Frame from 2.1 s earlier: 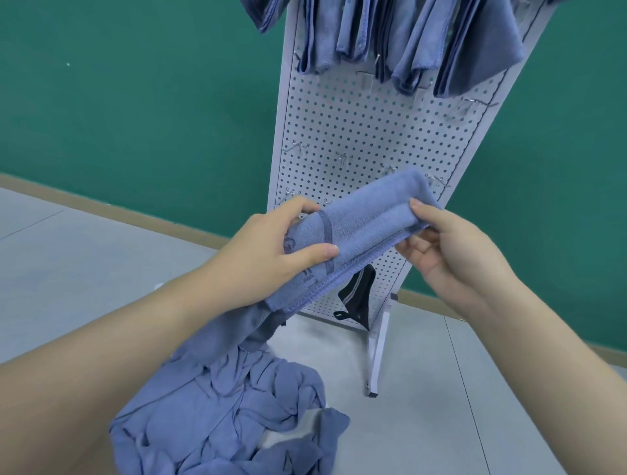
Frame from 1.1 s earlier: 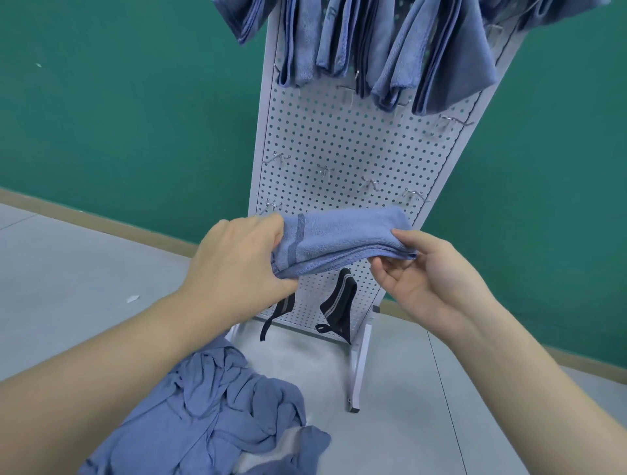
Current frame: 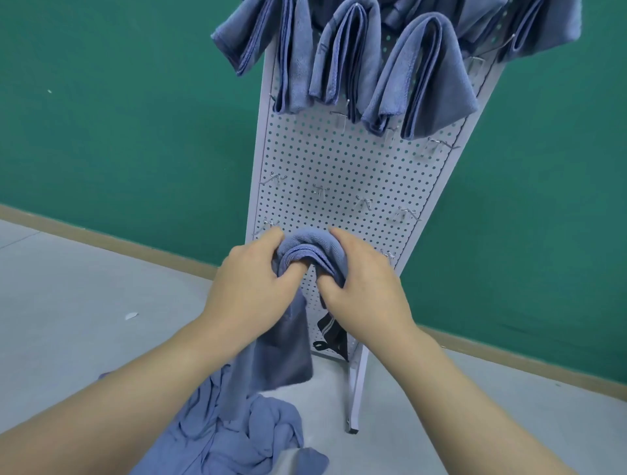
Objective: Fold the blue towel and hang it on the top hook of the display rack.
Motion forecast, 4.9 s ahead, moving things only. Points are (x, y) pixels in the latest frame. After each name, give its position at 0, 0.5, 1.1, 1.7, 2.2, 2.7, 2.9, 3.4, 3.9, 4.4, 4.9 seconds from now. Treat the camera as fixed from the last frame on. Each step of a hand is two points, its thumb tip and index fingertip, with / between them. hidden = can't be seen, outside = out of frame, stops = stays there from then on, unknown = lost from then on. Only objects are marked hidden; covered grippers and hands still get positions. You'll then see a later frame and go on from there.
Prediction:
blue towel: (306, 245) (252, 202) (248, 90) (264, 79) (264, 127) (254, 135) stops
blue towel: hidden hidden hidden hidden hidden hidden hidden (209, 413) (213, 413) (225, 345) (309, 364)
left hand: (299, 255)/(276, 268) (229, 227)/(244, 189) (235, 101)/(233, 115) (260, 91)/(243, 100) (244, 168)/(238, 177) (180, 264)/(174, 265) (170, 339)/(162, 336) (196, 413)/(191, 387) (226, 374)/(224, 378) (266, 272)/(277, 269) (286, 263)/(273, 282)
right hand: (320, 272)/(326, 228) (285, 240)/(291, 189) (292, 114)/(294, 118) (293, 116)/(304, 124) (272, 167)/(283, 182) (245, 260)/(253, 248) (224, 328)/(227, 313) (245, 420)/(249, 416) (224, 414)/(241, 370) (265, 280)/(270, 291) (351, 228)/(356, 228)

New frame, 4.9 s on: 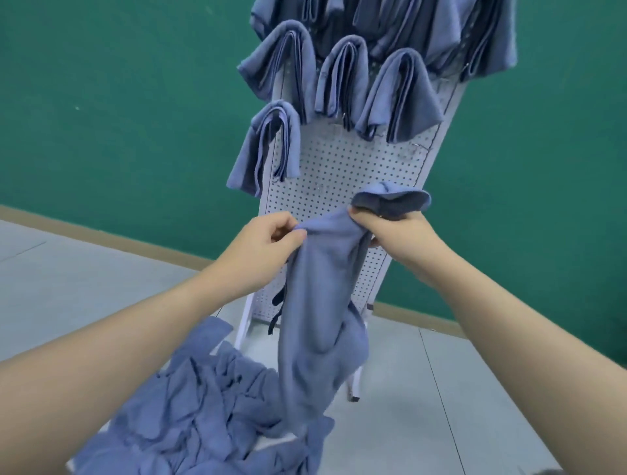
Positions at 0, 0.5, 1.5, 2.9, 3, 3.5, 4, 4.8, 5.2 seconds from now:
blue towel: (323, 304) (317, 311) (306, 314) (287, 310) (290, 311) (284, 302) (298, 289) (279, 335) (278, 325)
left hand: (305, 232)/(295, 247) (282, 227)/(276, 244) (312, 254)/(307, 269) (279, 221)/(285, 220) (268, 224)/(277, 223) (282, 249)/(272, 256) (262, 213)/(257, 226) (316, 284)/(293, 300) (315, 281)/(310, 294)
right hand: (351, 205)/(354, 207) (384, 244)/(401, 276) (337, 274)/(342, 289) (308, 300)/(318, 316) (319, 290)/(334, 308) (363, 258)/(360, 275) (376, 250)/(373, 266) (319, 283)/(317, 293) (321, 273)/(313, 284)

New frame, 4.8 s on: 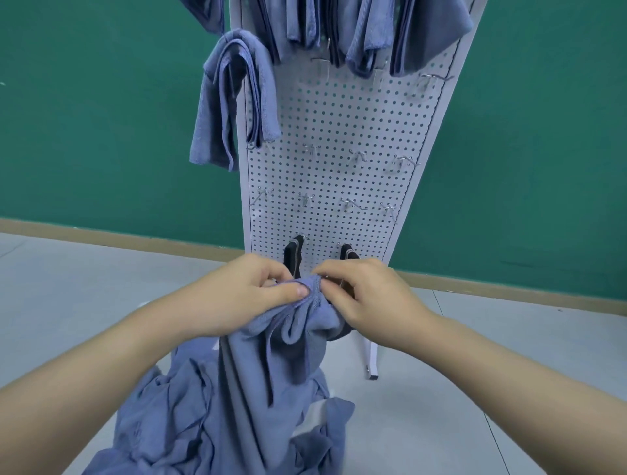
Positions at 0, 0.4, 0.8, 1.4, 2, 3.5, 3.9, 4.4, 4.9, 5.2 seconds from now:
blue towel: (274, 357) (271, 346) (277, 330) (286, 316) (301, 316) (286, 305) (285, 281) (281, 274) (282, 308) (298, 343)
left hand: (315, 288)/(288, 307) (313, 283)/(310, 298) (307, 263)/(300, 271) (297, 257)/(300, 268) (280, 231)/(306, 224) (214, 233)/(243, 223) (200, 227)/(223, 220) (215, 196)/(235, 197) (224, 209)/(254, 219) (269, 266)/(288, 294)
right hand: (320, 279)/(319, 292) (321, 268)/(312, 281) (322, 281)/(333, 312) (362, 245)/(353, 255) (367, 248)/(371, 265) (392, 237)/(384, 249) (420, 245)/(403, 254) (396, 271)/(360, 258) (344, 297)/(352, 288) (336, 269)/(342, 260)

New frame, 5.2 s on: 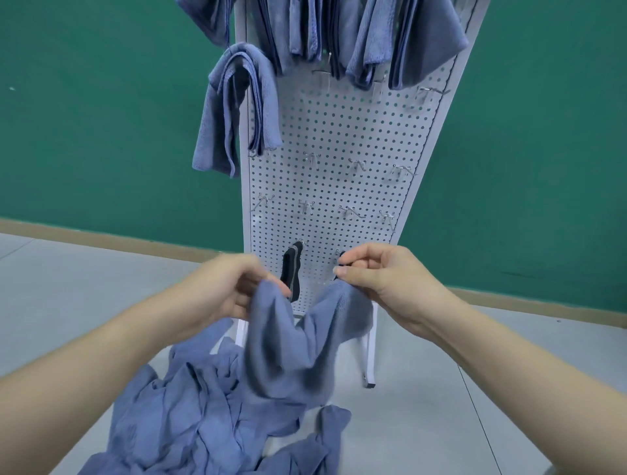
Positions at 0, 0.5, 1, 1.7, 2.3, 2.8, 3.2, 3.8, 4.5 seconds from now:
blue towel: (294, 348) (316, 346) (311, 334) (291, 328) (290, 342) (314, 325) (314, 316) (336, 334) (321, 323)
left hand: (267, 271)/(285, 299) (323, 294)/(317, 303) (331, 299)/(344, 296) (236, 244)/(248, 243) (209, 288)/(212, 284) (224, 305)/(204, 329) (245, 274)/(241, 278) (256, 336)/(245, 329) (253, 295)/(264, 290)
right hand: (333, 276)/(339, 266) (334, 256)/(341, 272) (324, 282)/(314, 291) (368, 280)/(364, 288) (377, 309)/(393, 311) (396, 237)/(395, 250) (403, 230)/(399, 242) (389, 241)/(394, 252) (398, 240)/(396, 250)

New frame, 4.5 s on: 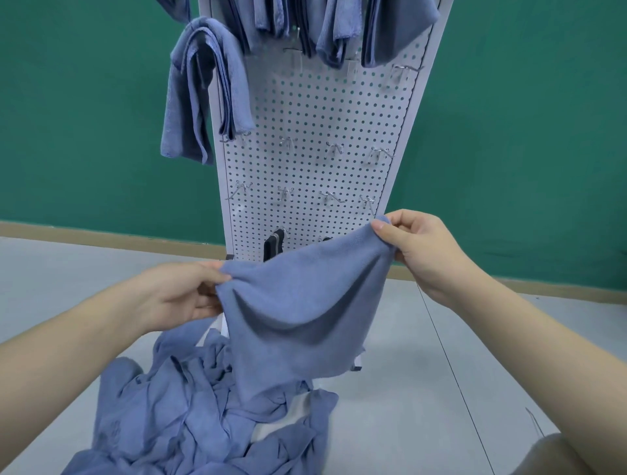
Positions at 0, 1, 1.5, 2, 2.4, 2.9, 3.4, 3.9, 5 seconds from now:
blue towel: (299, 309) (274, 281) (271, 288) (251, 310) (253, 282) (252, 302) (267, 299) (255, 284) (285, 282)
left hand: (229, 284)/(240, 278) (181, 207)/(205, 219) (196, 217)/(213, 227) (186, 205)/(201, 217) (175, 203)/(190, 211) (195, 211)/(210, 222) (171, 209)/(183, 213) (153, 200)/(163, 204) (217, 222)/(236, 225)
right hand: (374, 222)/(372, 232) (370, 225)/(362, 222) (365, 213)/(350, 221) (356, 248)/(367, 246) (357, 242)/(370, 251) (341, 229)/(344, 240) (334, 238)/(318, 248) (328, 260)/(313, 257) (395, 198)/(393, 213)

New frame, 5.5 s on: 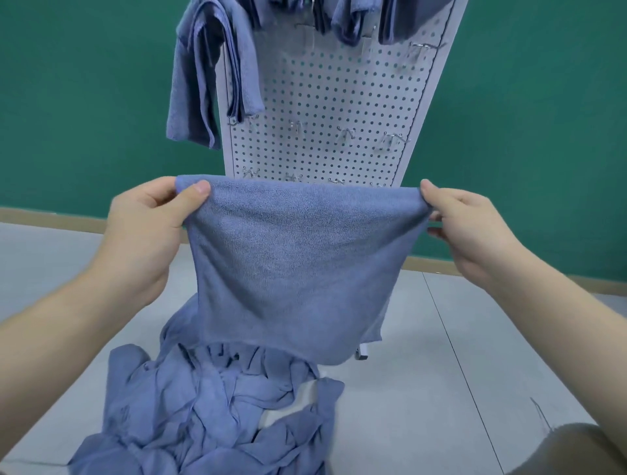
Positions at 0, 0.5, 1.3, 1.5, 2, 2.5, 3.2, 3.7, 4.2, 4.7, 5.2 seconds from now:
blue towel: (299, 264) (284, 249) (282, 316) (283, 324) (268, 338) (298, 319) (313, 322) (300, 335) (292, 321) (309, 308) (304, 293)
left hand: (203, 185)/(212, 185) (180, 166)/(191, 174) (221, 273)/(199, 271) (235, 267)/(220, 263) (285, 258)/(281, 234) (299, 257)/(296, 247) (306, 247)/(305, 226) (315, 263)/(312, 271) (312, 264)/(285, 271) (304, 265)/(268, 266) (273, 207)/(240, 202)
right hand: (419, 180)/(416, 206) (408, 184)/(397, 191) (343, 271)/(341, 275) (329, 265)/(326, 274) (290, 272)/(275, 281) (305, 252)/(290, 258) (312, 233)/(306, 260) (305, 245)/(303, 271) (307, 236)/(303, 264) (340, 204)/(350, 242) (316, 218)/(302, 234)

